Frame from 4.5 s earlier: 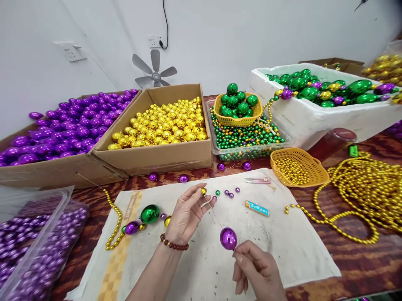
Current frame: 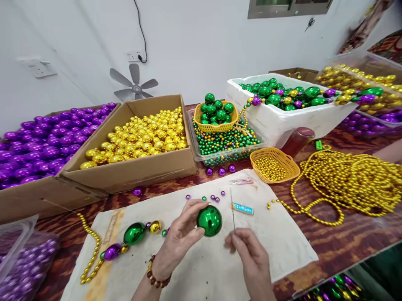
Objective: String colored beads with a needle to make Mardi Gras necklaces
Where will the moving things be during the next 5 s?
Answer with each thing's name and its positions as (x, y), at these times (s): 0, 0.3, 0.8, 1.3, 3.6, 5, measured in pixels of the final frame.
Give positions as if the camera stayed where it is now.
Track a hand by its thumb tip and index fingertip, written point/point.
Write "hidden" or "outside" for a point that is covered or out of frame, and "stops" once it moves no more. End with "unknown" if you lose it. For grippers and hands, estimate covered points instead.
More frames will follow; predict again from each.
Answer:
long beading needle: (233, 213) (245, 196) (236, 198) (213, 238) (208, 210) (208, 223)
large round green bead: (209, 221) (223, 225) (212, 217) (186, 201) (193, 214) (220, 232)
left hand: (203, 228)/(207, 206) (209, 236)/(216, 216) (212, 228)/(207, 208) (186, 204)/(184, 190) (206, 231)/(200, 207) (196, 202)/(201, 197)
right hand: (235, 236)/(230, 240) (236, 219)/(230, 218) (234, 223)/(230, 224) (226, 261)/(220, 266) (213, 244)/(209, 256) (231, 249)/(232, 263)

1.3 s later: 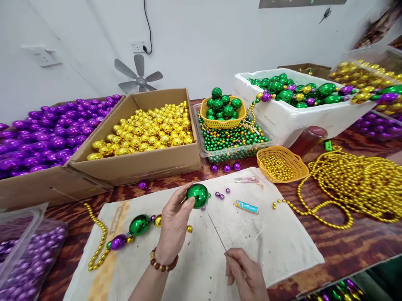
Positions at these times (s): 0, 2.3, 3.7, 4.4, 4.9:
long beading needle: (217, 233) (213, 206) (213, 218) stops
large round green bead: (197, 196) (211, 216) (226, 231) (226, 231) (223, 227)
small purple bead: hidden hidden (203, 199) (202, 200) (211, 206)
left hand: (193, 199)/(191, 185) (214, 228)/(207, 202) (202, 197)/(207, 193) (201, 195)/(205, 197) (209, 200)/(215, 201)
right hand: (231, 257)/(224, 261) (219, 240)/(214, 251) (237, 246)/(236, 259) (237, 245)/(238, 260) (231, 240)/(231, 252)

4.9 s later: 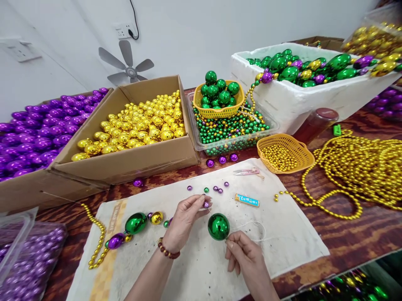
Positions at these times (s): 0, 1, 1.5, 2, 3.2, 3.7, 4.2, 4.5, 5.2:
long beading needle: (212, 215) hidden hidden hidden (200, 212) (205, 213) (205, 217) (205, 219) (199, 223)
large round green bead: (219, 227) (202, 240) stops
medium round gold bead: hidden hidden hidden (184, 185) (177, 185) (189, 194) (188, 199) (186, 198) (184, 198)
small purple bead: (206, 204) hidden hidden hidden (213, 226) stops
left hand: (203, 198)/(210, 198) (183, 167)/(189, 161) (155, 133)/(151, 124) (184, 189)/(181, 173) (172, 188)/(172, 176) (185, 198)/(184, 185) (184, 202)/(184, 190) stops

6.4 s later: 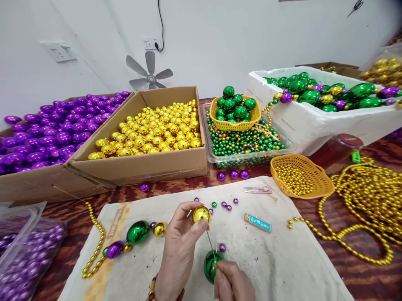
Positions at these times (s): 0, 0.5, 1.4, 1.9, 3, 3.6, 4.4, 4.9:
long beading needle: hidden hidden (236, 218) (217, 219) (219, 218) (231, 211) (224, 213) (216, 212)
medium round gold bead: (201, 217) (211, 229) (237, 231) (228, 243) (228, 240) (236, 233) (230, 238) (226, 237)
medium round purple bead: (221, 176) (221, 176) (221, 176) (221, 176) (221, 176) (223, 175) (213, 190) (211, 189)
small green bead: (214, 204) (214, 204) (216, 202) (208, 195) (212, 197) (234, 220) (228, 226) (222, 225)
left hand: (207, 219)/(202, 208) (219, 233)/(210, 217) (218, 204)/(219, 203) (207, 195)/(211, 191) (214, 201)/(212, 193) (227, 181)/(226, 171) (214, 196)/(214, 184) (207, 188)/(209, 179)

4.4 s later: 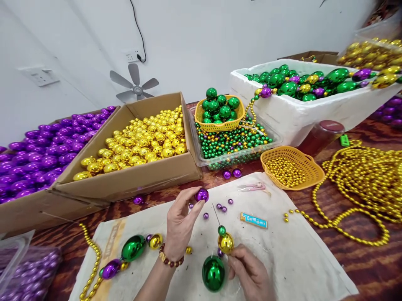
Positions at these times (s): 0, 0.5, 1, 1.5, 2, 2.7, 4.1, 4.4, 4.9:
long beading needle: (217, 217) (210, 216) (214, 219) (215, 224) (209, 225) stops
medium round gold bead: (225, 242) (221, 241) (221, 240) (222, 241) (216, 244) (219, 246) (218, 245) (218, 244) (220, 248)
medium round purple bead: (202, 196) (198, 195) (206, 203) (207, 210) (202, 210) (198, 210) (197, 211) (198, 211) (190, 202)
small green bead: (222, 230) (216, 230) (217, 228) (218, 230) (212, 232) (214, 237) stops
left hand: (202, 202)/(201, 189) (193, 195)/(195, 185) (201, 206)/(202, 193) (202, 213)/(202, 199) (199, 215)/(199, 200) (192, 213)/(193, 197) (195, 214)/(194, 201) (195, 216)/(193, 201) (186, 204)/(187, 193)
right hand: (233, 257)/(229, 268) (230, 256)/(225, 266) (230, 253)/(224, 262) (229, 250)/(225, 262) (222, 253)/(217, 260) (226, 253)/(223, 265) (226, 253)/(221, 262) (227, 252)/(223, 263) (228, 257)/(225, 266)

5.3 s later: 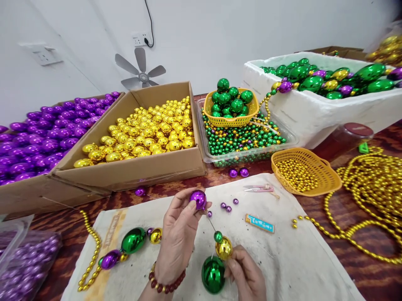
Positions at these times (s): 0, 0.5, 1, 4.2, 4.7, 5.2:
long beading needle: (212, 225) (214, 219) (225, 210) hidden hidden (257, 227)
medium round gold bead: (224, 247) (221, 239) (224, 231) (192, 246) stops
medium round purple bead: (198, 200) (212, 214) (227, 203) (217, 242) stops
small green bead: (218, 237) (217, 229) (224, 216) (205, 247) stops
left hand: (193, 201)/(194, 189) (208, 220)/(207, 203) (225, 199)/(228, 192) (236, 175)/(239, 170) (244, 127)/(241, 124) (244, 181)/(250, 178)
right hand: (233, 257)/(228, 271) (226, 248)/(221, 257) (229, 243)/(226, 247) (332, 273)/(310, 255) unknown

